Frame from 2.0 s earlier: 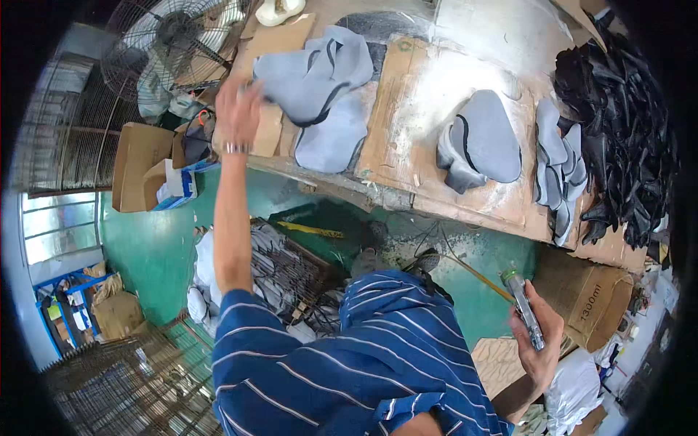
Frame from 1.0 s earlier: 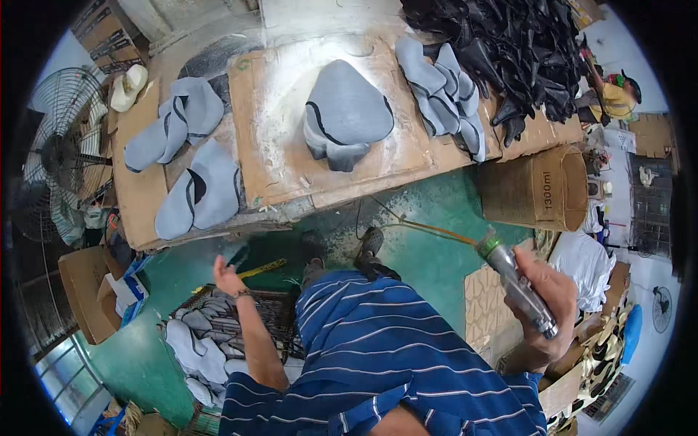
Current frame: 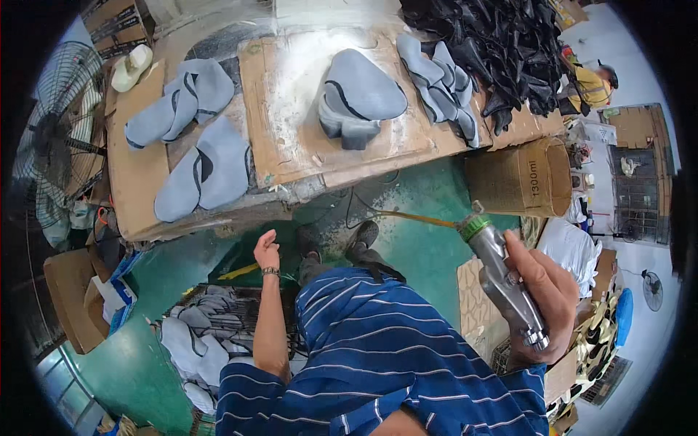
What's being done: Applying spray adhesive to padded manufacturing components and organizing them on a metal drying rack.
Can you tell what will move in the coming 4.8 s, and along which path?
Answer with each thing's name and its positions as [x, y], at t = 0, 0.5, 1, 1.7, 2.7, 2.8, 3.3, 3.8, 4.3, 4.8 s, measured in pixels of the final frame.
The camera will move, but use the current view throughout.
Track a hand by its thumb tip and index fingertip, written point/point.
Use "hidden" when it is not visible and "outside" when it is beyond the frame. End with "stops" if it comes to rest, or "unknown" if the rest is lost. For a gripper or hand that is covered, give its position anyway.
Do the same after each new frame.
metal spray gun with hose: [503, 281] [521, 301] [557, 258] [567, 219] [547, 161] [549, 155] [551, 160] [568, 208] [571, 208] [565, 228]
left hand: [274, 245]/[272, 230] [287, 217]/[287, 209] [337, 101]/[325, 89] [323, 107]/[320, 95] [326, 127]/[297, 116] [317, 149]/[297, 139] [307, 176]/[297, 169] [316, 136]/[309, 127] [346, 99]/[345, 91] [343, 94]/[339, 87]
right hand: [495, 289]/[508, 231] [508, 313]/[527, 265] [553, 272]/[553, 238] [564, 232]/[562, 202] [552, 177]/[539, 140] [544, 178]/[536, 132] [551, 181]/[547, 143] [570, 232]/[558, 190] [569, 225]/[566, 189] [558, 243]/[560, 207]

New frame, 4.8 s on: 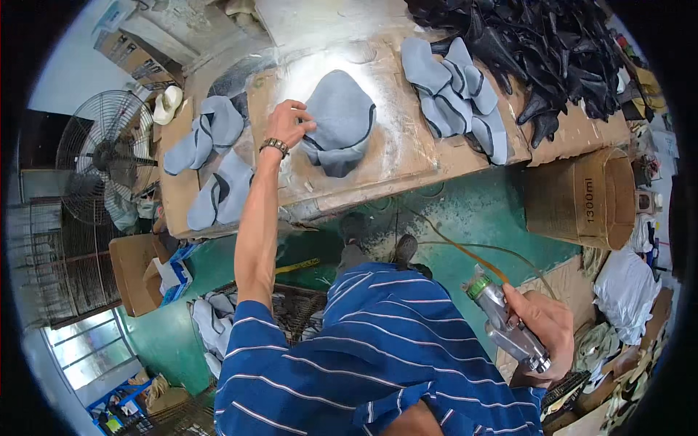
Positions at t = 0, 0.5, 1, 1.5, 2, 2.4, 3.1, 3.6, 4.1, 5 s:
metal spray gun with hose: [506, 322] [514, 317] [402, 293] [265, 225] [273, 130] [272, 138] stops
gray padded saddle cover: [339, 110] [328, 102] [196, 152] [132, 202] [171, 283] [211, 329] [225, 343] [234, 350] [212, 329] [183, 198]
left hand: [311, 127]/[308, 120] [288, 94]/[283, 87] [166, 152]/[163, 146] [112, 212]/[110, 209] [167, 309]/[159, 304] [215, 354]/[210, 354] [232, 355]/[231, 358] [246, 367]/[243, 369] [221, 354]/[217, 354] [183, 227]/[178, 220]
right hand: [500, 335]/[509, 285] [509, 334]/[515, 284] [404, 315]/[404, 263] [273, 252]/[271, 202] [278, 150]/[277, 127] [246, 222]/[258, 228] [230, 186]/[242, 202] [239, 189]/[241, 204] [237, 236]/[242, 244] [277, 212]/[278, 213]

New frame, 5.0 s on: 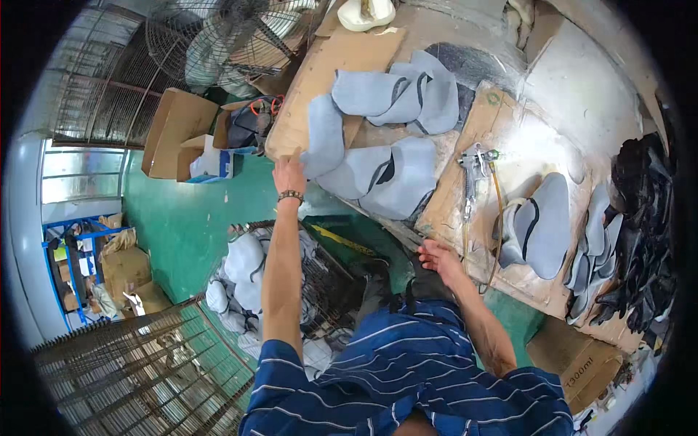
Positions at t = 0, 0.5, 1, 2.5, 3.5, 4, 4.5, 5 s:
bunch of gray padded saddle covers: [594, 251] [594, 251] [594, 251] [594, 251] [594, 251] [594, 251] [596, 256] [626, 275]
left hand: [297, 164]/[296, 153] [317, 199]/[313, 192] [360, 310]/[360, 307] [353, 329]/[352, 323] [363, 320]/[361, 311] [513, 308]/[513, 297] [566, 271]/[555, 268] [605, 275]/[601, 263]
right hand: [428, 244]/[424, 241] [436, 244]/[433, 244] [387, 386]/[367, 347] unknown

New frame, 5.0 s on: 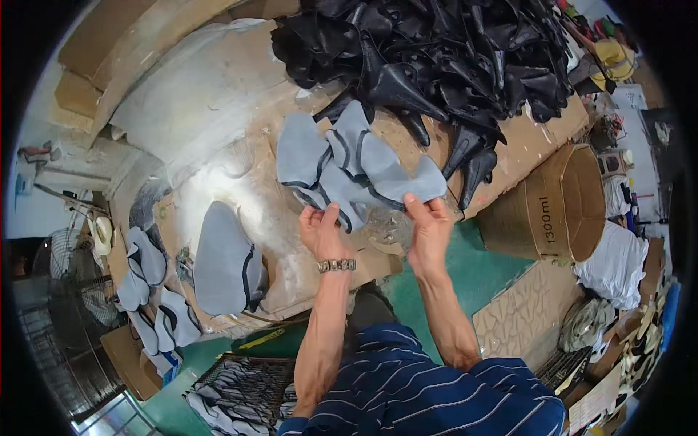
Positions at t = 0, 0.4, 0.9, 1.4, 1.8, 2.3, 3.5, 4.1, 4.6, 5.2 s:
bunch of gray padded saddle covers: [351, 169] [346, 147] [145, 293] outside outside [331, 433] outside [338, 421] [343, 431] [343, 431]
left hand: [334, 204]/[318, 201] [267, 157]/[248, 147] [117, 400]/[106, 373] outside outside [358, 430]/[369, 423] outside [369, 413]/[378, 406] [373, 421]/[373, 411] [372, 417]/[384, 415]
right hand: [408, 197]/[412, 186] [438, 157]/[446, 122] outside/[160, 405] outside outside [299, 422]/[297, 415] outside [311, 421]/[309, 416] outside outside

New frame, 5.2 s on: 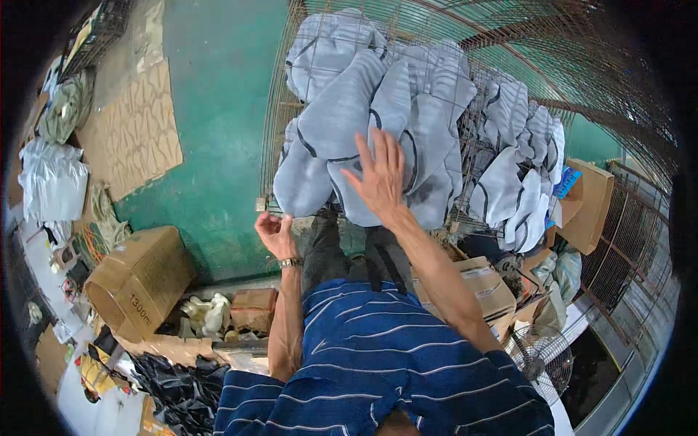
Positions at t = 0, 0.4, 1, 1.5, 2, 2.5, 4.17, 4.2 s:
gray padded saddle cover: hidden hidden [364, 33] [311, 32] [328, 53] stops
gray padded saddle cover: hidden hidden hidden [388, 27] [377, 51] [377, 51] [418, 23] [412, 21]
gray padded saddle cover: hidden hidden hidden hidden [400, 137] [430, 128] [498, 58] [494, 55]
gray padded saddle cover: [339, 109] [339, 109] [367, 172] [365, 169] [358, 153] [380, 156] [375, 168] [375, 168]
left hand: [286, 215]/[267, 212] [255, 232]/[261, 224] [347, 168]/[352, 176] [332, 163]/[343, 170] [361, 180]/[366, 191] [385, 179]/[381, 187] [412, 65]/[412, 36] [403, 61]/[410, 36]
right hand: [348, 171]/[361, 136] [359, 161]/[352, 138] [411, 31]/[406, 17] [338, 68]/[331, 39] [388, 179]/[400, 156] [464, 142]/[463, 126] [528, 74]/[521, 57] [529, 74]/[521, 57]

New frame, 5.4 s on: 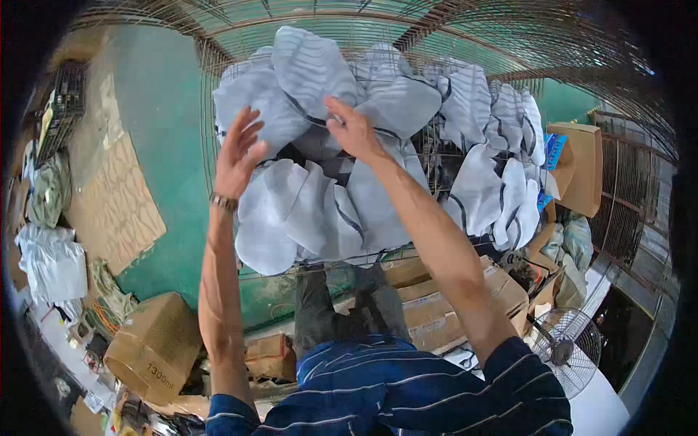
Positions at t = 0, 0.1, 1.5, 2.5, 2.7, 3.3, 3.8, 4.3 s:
wire rack shelf: hidden hidden hidden [607, 187] [523, 248] [486, 225] [496, 225] [496, 225]
left hand: [267, 147]/[249, 109] [258, 161]/[244, 129] unknown
right hand: [331, 126]/[328, 103] [341, 128]/[339, 105] [412, 293]/[413, 282] [419, 305]/[418, 298] [411, 306]/[411, 300] [427, 312]/[424, 306] [428, 337]/[426, 330] [416, 348]/[414, 343]

